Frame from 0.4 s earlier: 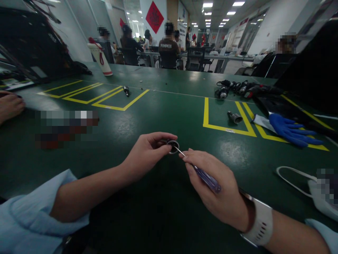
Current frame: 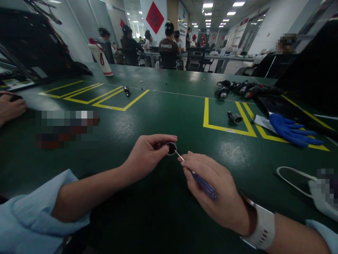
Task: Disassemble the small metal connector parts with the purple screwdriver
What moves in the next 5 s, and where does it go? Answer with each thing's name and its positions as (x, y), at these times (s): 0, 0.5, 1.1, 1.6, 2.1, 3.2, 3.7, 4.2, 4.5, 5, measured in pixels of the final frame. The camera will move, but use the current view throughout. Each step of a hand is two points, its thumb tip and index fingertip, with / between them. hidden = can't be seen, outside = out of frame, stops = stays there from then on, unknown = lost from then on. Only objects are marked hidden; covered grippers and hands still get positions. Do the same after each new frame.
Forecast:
purple screwdriver: (196, 176) (167, 210) (155, 253) (164, 242) outside (258, 182) (216, 166) (227, 168) (216, 188) (208, 194)
metal connector with stem: (171, 147) (185, 151) (263, 148) (257, 147) stops
metal connector with stem: (234, 117) (234, 117) (234, 117) (240, 119) (202, 162) (184, 149) (181, 151) (179, 150) (179, 152) (178, 155)
left hand: (173, 147)/(179, 141) (189, 155)/(193, 145) (274, 154)/(273, 142) (240, 122)/(243, 115) (203, 170)/(213, 161) (181, 161)/(189, 153) (183, 155)/(183, 143) (182, 153)/(183, 141) (180, 156)/(184, 144) (182, 156)/(184, 149)
right hand: (187, 174)/(175, 165) (174, 237)/(166, 239) outside outside outside (225, 170)/(220, 179) (203, 162)/(203, 179) (210, 163)/(208, 179) (201, 184)/(196, 188) (191, 189)/(189, 190)

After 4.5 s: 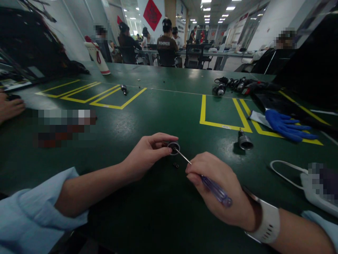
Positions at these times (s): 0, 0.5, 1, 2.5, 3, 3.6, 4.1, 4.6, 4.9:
purple screwdriver: (205, 180) (199, 186) (196, 189) (204, 153) (209, 148) (198, 173) (202, 167) (200, 169) (199, 171)
right hand: (191, 176)/(187, 180) (182, 181)/(180, 183) (180, 183)/(180, 184) (194, 148)/(193, 163) (205, 143)/(201, 154) (185, 171)/(179, 174) (188, 166)/(184, 171) (186, 168)/(182, 171) (185, 170)/(181, 174)

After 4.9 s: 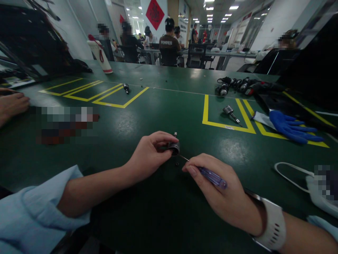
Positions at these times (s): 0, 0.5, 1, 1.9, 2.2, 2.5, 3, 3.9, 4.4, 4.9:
purple screwdriver: (204, 171) (209, 173) (203, 163) (198, 165) (190, 169) (202, 161) (211, 155) (204, 175) stops
left hand: (176, 152)/(180, 143) (175, 151)/(179, 143) (176, 151)/(178, 140) (175, 146)/(174, 137) (176, 147)/(174, 138) (175, 146)/(175, 137) (174, 146)/(177, 135) (174, 149)/(178, 143) stops
right hand: (189, 171)/(185, 174) (194, 170)/(189, 176) (192, 160)/(190, 174) (186, 163)/(184, 173) (181, 170)/(178, 180) (186, 161)/(190, 178) (201, 154)/(194, 157) (189, 173)/(182, 173) (189, 173)/(181, 172) (190, 174)/(185, 175)

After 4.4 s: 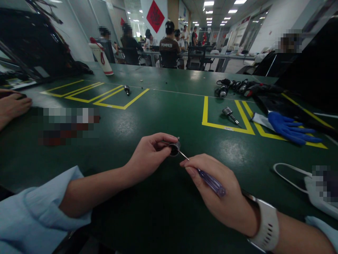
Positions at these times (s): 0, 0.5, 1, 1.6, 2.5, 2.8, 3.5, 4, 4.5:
purple screwdriver: (203, 175) (203, 174) (206, 164) (203, 166) (211, 161) (205, 166) (200, 156) stops
metal connector with stem: (174, 148) (174, 148) (170, 131) (178, 109) (173, 150) (170, 154) (168, 148) stops
left hand: (175, 149)/(179, 143) (175, 149)/(179, 143) (176, 139)/(175, 126) (180, 114)/(181, 106) (180, 162)/(179, 150) (180, 162)/(174, 157) (179, 157)/(172, 152) stops
right hand: (189, 173)/(181, 172) (190, 174)/(185, 175) (195, 166)/(188, 165) (193, 165)/(186, 166) (204, 155)/(197, 164) (195, 160)/(191, 171) (196, 149)/(190, 155) (196, 150)/(189, 154) (194, 153)/(188, 159)

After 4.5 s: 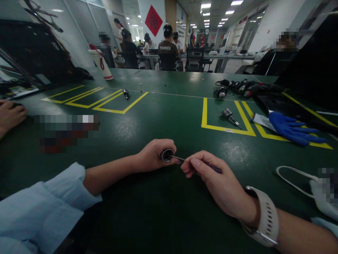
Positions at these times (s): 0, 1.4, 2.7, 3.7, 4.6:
purple screwdriver: (198, 164) (198, 162) (198, 167) (196, 165) (203, 171)
metal connector with stem: (166, 155) (167, 155) (167, 155) (164, 153) (170, 164)
left hand: (178, 163)/(171, 158) (180, 164)/(172, 159) (179, 163)/(172, 159) (175, 160)/(170, 158) (178, 169)/(174, 164)
right hand: (192, 159)/(187, 165) (195, 157)/(190, 164) (190, 165)/(184, 168) (189, 165)/(182, 165) (193, 160)/(188, 177)

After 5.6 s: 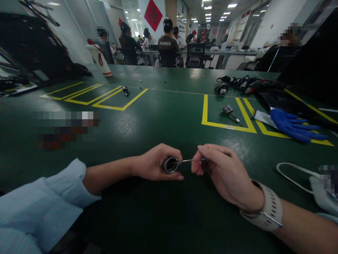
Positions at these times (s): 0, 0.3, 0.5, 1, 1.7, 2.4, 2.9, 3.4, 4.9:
purple screwdriver: (202, 159) (203, 162) (201, 159) (203, 156) (201, 149) (198, 151) (198, 154) (206, 162) (207, 170)
metal connector with stem: (230, 112) (230, 112) (230, 112) (230, 112) (230, 112) (230, 112) (230, 112) (230, 112) (196, 125)
metal connector with stem: (170, 164) (169, 165) (168, 162) (162, 148) (129, 106) (136, 101) (135, 101) stops
left hand: (181, 181)/(176, 172) (180, 181)/(175, 172) (180, 179)/(175, 170) (177, 164)/(172, 155) (141, 106)/(137, 103) (139, 106)/(136, 100) (140, 104)/(132, 95) (175, 110)/(175, 101) (210, 130)/(195, 119)
right hand: (197, 145)/(195, 164) (197, 148)/(194, 168) (198, 145)/(196, 164) (205, 143)/(198, 157) (207, 139)/(203, 149) (203, 140)/(198, 152) (202, 142)/(197, 153) (206, 141)/(209, 160) (203, 145)/(216, 167)

